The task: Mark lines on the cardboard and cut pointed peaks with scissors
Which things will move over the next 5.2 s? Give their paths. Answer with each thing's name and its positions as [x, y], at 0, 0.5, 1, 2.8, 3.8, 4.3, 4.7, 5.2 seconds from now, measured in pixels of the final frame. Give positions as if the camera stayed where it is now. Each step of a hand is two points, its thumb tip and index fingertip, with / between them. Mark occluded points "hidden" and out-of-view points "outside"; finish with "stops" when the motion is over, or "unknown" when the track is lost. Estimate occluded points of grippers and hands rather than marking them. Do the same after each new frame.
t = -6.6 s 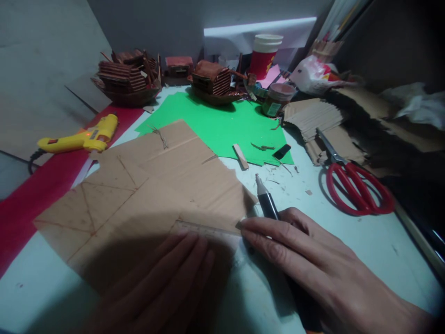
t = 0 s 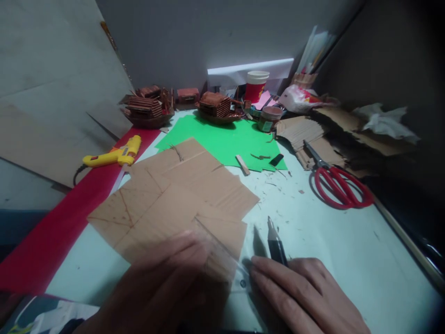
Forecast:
black marker with orange end: hidden hidden [273, 260] [247, 194] [248, 193] [254, 203] [276, 222] [321, 264]
clear plastic triangle ruler: [226, 266] [225, 266] [221, 265] [217, 270] hidden hidden hidden [216, 262]
left hand: [183, 299]/[199, 259] [179, 297]/[195, 258] [178, 283]/[200, 255] [189, 283]/[215, 263] unknown

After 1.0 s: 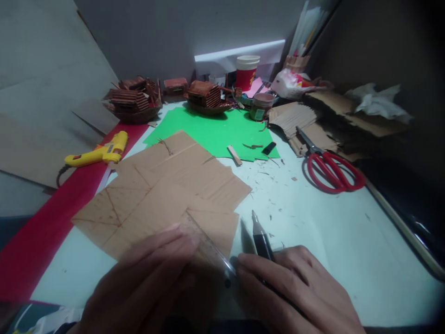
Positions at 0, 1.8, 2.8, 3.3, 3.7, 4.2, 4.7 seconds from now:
black marker with orange end: [264, 249] [232, 183] [233, 182] [239, 192] [262, 210] [308, 250] [348, 287]
left hand: [170, 279]/[190, 249] [178, 278]/[204, 256] unknown
right hand: [259, 289]/[237, 275] [197, 193]/[189, 195] [195, 193]/[191, 197] [200, 207]/[194, 219] [212, 219]/[204, 228] [241, 253]/[226, 259] [263, 268]/[249, 267]

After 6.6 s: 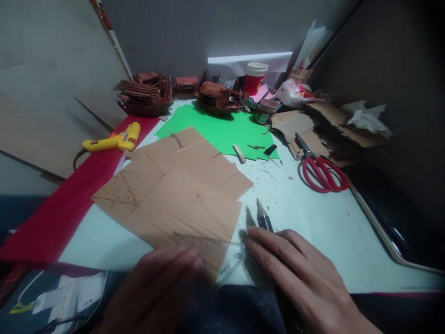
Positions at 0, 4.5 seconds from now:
black marker with orange end: [266, 226] [262, 202]
right hand: [270, 290]/[248, 247] [215, 219]/[217, 226]

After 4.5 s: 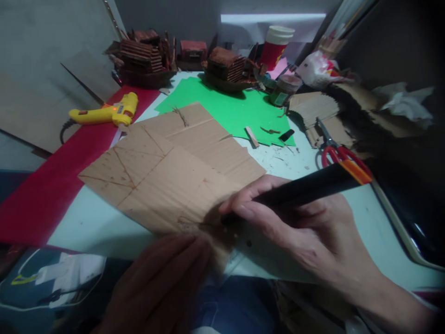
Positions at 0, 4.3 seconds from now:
black marker with orange end: [296, 192] [294, 248]
right hand: [232, 209]/[233, 217] [301, 298]/[272, 271]

